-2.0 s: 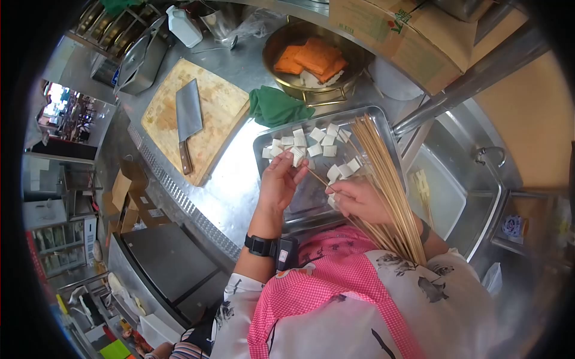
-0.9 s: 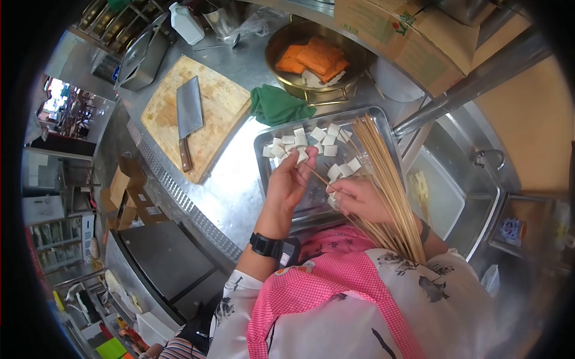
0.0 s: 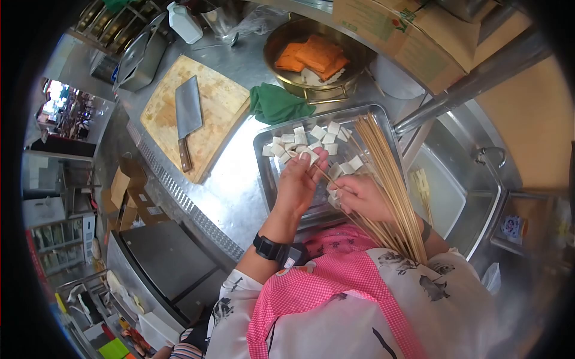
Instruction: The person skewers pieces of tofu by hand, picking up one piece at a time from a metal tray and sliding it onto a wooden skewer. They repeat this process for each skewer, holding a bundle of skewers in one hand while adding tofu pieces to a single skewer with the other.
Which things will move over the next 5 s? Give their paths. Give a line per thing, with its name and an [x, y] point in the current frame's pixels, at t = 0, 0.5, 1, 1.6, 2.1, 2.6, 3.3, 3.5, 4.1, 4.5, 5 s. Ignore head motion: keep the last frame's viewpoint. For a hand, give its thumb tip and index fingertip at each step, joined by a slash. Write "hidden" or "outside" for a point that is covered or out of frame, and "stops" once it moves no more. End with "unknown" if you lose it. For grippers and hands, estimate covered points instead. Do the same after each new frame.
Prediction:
bunch of tofu skewers: [371, 227] [372, 227] [377, 229] [384, 234] [372, 226] stops
white tofu piece: [309, 156] [327, 168] [331, 167] hidden hidden hidden hidden hidden hidden hidden hidden
white tofu piece: hidden [288, 181] [288, 181] [288, 181] [288, 181] [288, 181] [294, 156] [297, 158] [308, 162] [323, 170] [331, 177]
single wooden skewer: hidden hidden hidden [361, 159] [334, 183] [321, 182] [323, 178] [323, 180] [325, 179] [333, 184] hidden
left hand: [305, 154]/[312, 149] [323, 165]/[331, 164] [329, 168]/[328, 169] [348, 144]/[345, 139] [314, 164]/[313, 164] [282, 188]/[283, 174] [287, 156]/[292, 153] [290, 156]/[295, 156] [301, 159]/[302, 159] [316, 169]/[317, 167] [324, 175]/[324, 174]
right hand: [343, 195]/[334, 192] [342, 191]/[336, 189] [346, 200]/[339, 187] [338, 208]/[334, 199] [346, 191]/[338, 187] [337, 199]/[340, 197] [340, 201]/[338, 192] [339, 201]/[337, 193] [339, 198]/[334, 192] [341, 196]/[339, 194] [346, 189]/[343, 182]

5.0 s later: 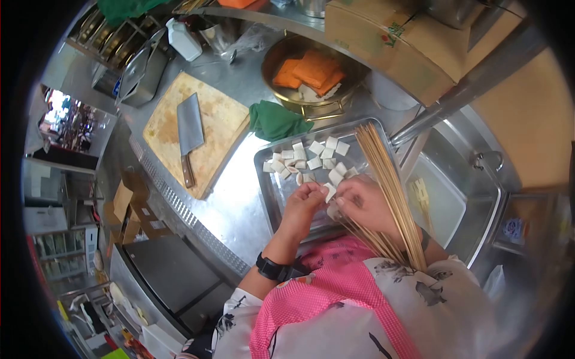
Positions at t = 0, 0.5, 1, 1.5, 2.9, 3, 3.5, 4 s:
bunch of tofu skewers: [370, 238] [381, 244] [372, 237] [369, 238] [369, 238] [369, 238] [369, 238] [382, 243]
white tofu piece: hidden hidden hidden hidden [303, 171] [307, 174] [321, 186] [328, 185]
single wooden skewer: hidden hidden [332, 201] [320, 195] [324, 193] [324, 194] [331, 198] hidden
left hand: [322, 189]/[322, 189] [330, 165]/[328, 159] [316, 185]/[316, 184] [293, 183]/[289, 171] [298, 173]/[300, 170] [302, 175]/[303, 172] [318, 186]/[319, 184] [327, 187]/[326, 184]
right hand: [343, 202]/[340, 196] [336, 220]/[337, 218] [341, 204]/[332, 199] [336, 213]/[334, 210] [338, 210]/[337, 210] [337, 210]/[337, 210] [335, 208]/[341, 209] [337, 223]/[333, 215]

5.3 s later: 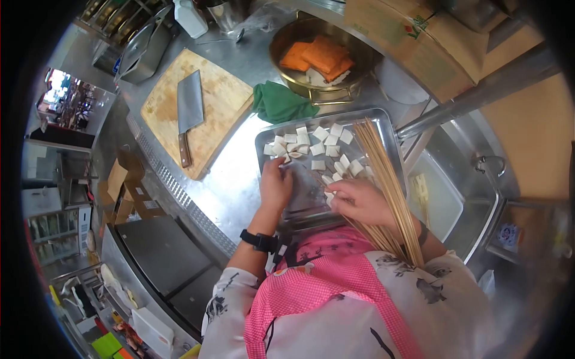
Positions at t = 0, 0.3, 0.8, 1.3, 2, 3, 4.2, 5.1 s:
bunch of tofu skewers: [370, 232] [372, 231] [370, 232] [371, 233] [371, 232] hidden [382, 236] [358, 224]
white tofu piece: hidden hidden [287, 156] [298, 153] [301, 155] [328, 173] hidden hidden
left hand: [289, 171]/[285, 159] [294, 161]/[292, 149] [288, 156]/[284, 145] [293, 153]/[297, 150] [295, 155]/[297, 153] [325, 176]/[322, 170] [351, 138]/[350, 137] [286, 171]/[279, 157]
right hand: [336, 203]/[331, 190] [337, 203]/[332, 190] [337, 202]/[331, 190] [336, 203]/[331, 191] [338, 201]/[333, 191] [335, 198]/[328, 192] [332, 212]/[334, 209] [333, 199]/[326, 185]

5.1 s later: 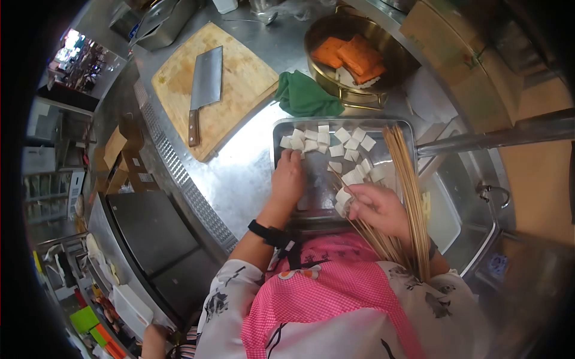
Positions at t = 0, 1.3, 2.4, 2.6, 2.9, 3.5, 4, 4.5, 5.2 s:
bundle of bare wooden skewers: [410, 197] [414, 198] [415, 201] [420, 202] [415, 204] [409, 202] [406, 200] [408, 199] [408, 194]
bunch of tofu skewers: [376, 237] [384, 240] [385, 242] [402, 249] [405, 255] [395, 252] [393, 249] [376, 237] [378, 236]
white tofu piece: hidden [323, 152] [347, 177] [344, 178] [350, 177] hidden hidden hidden hidden
single wooden skewer: [341, 182] [347, 182] [357, 193] [367, 199] hidden hidden hidden hidden hidden
single wooden skewer: hidden hidden hidden hidden hidden hidden [380, 176] [342, 183] [345, 179]
left hand: [302, 168]/[297, 152] [316, 148]/[322, 147] [341, 179]/[340, 175] [341, 176]/[339, 171] [348, 179]/[341, 175] [379, 144]/[379, 146] [371, 143]/[368, 146] [325, 164]/[326, 165] [289, 151]/[290, 135]
right hand: [354, 209]/[349, 192] [359, 205]/[351, 192] [358, 206]/[357, 191] [368, 205]/[370, 183] [363, 230]/[359, 227] [351, 225]/[348, 220] [350, 223]/[347, 219] [355, 202]/[343, 190] [357, 202]/[346, 198]

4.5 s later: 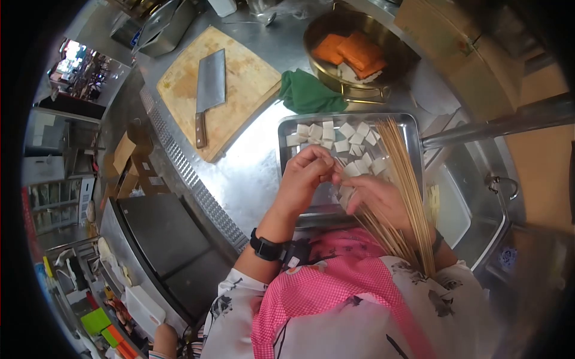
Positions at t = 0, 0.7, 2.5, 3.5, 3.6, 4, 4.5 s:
bundle of bare wooden skewers: [411, 191] [412, 186] [412, 189] [412, 192] [413, 192] [423, 193] [410, 193]
bunch of tofu skewers: [381, 230] [383, 229] [385, 233] [386, 236] [387, 236] [409, 244] [393, 239]
white tofu piece: hidden hidden [320, 140] [349, 173] [349, 172] [352, 168] hidden
single wooden skewer: [345, 177] [348, 173] [346, 176] [358, 187] [359, 186] hidden hidden
left hand: [327, 159]/[329, 159] [294, 149]/[295, 133] [311, 139]/[316, 138] [342, 171]/[342, 167] [342, 171]/[342, 167] [351, 169]/[345, 164] [370, 142]/[367, 141]
right hand: [358, 195]/[346, 184] [361, 196]/[349, 192] [360, 195]/[351, 197] [361, 194]/[353, 197] [361, 194]/[353, 195] [367, 207]/[364, 189] [359, 207]/[359, 203]

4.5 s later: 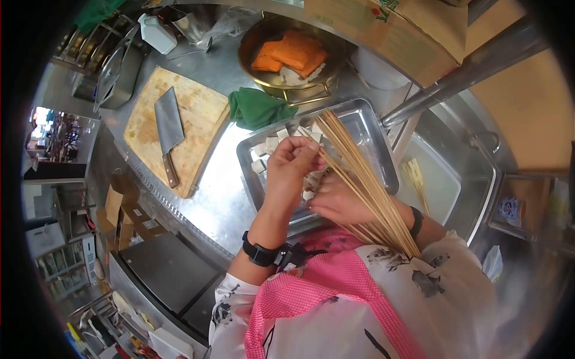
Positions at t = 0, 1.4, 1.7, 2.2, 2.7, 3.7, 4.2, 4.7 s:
white tofu piece: [258, 166] [270, 163] [277, 159] [276, 160] [277, 160] hidden hidden hidden
single wooden skewer: [325, 158] [303, 181] [299, 185] [298, 182] [298, 182] hidden hidden hidden
single wooden skewer: hidden hidden hidden hidden hidden hidden [341, 170] [300, 187]
left hand: [310, 145]/[309, 144] [266, 166]/[267, 155] [269, 160]/[272, 152] [266, 160]/[273, 152] [268, 160]/[274, 153] [297, 168]/[287, 161] [317, 147]/[318, 147] [279, 179]/[280, 174]
right hand: [320, 209]/[320, 205] [321, 201]/[314, 184] [317, 204]/[309, 187] [318, 201]/[309, 184] [320, 200]/[309, 183] [320, 210]/[310, 199] stops

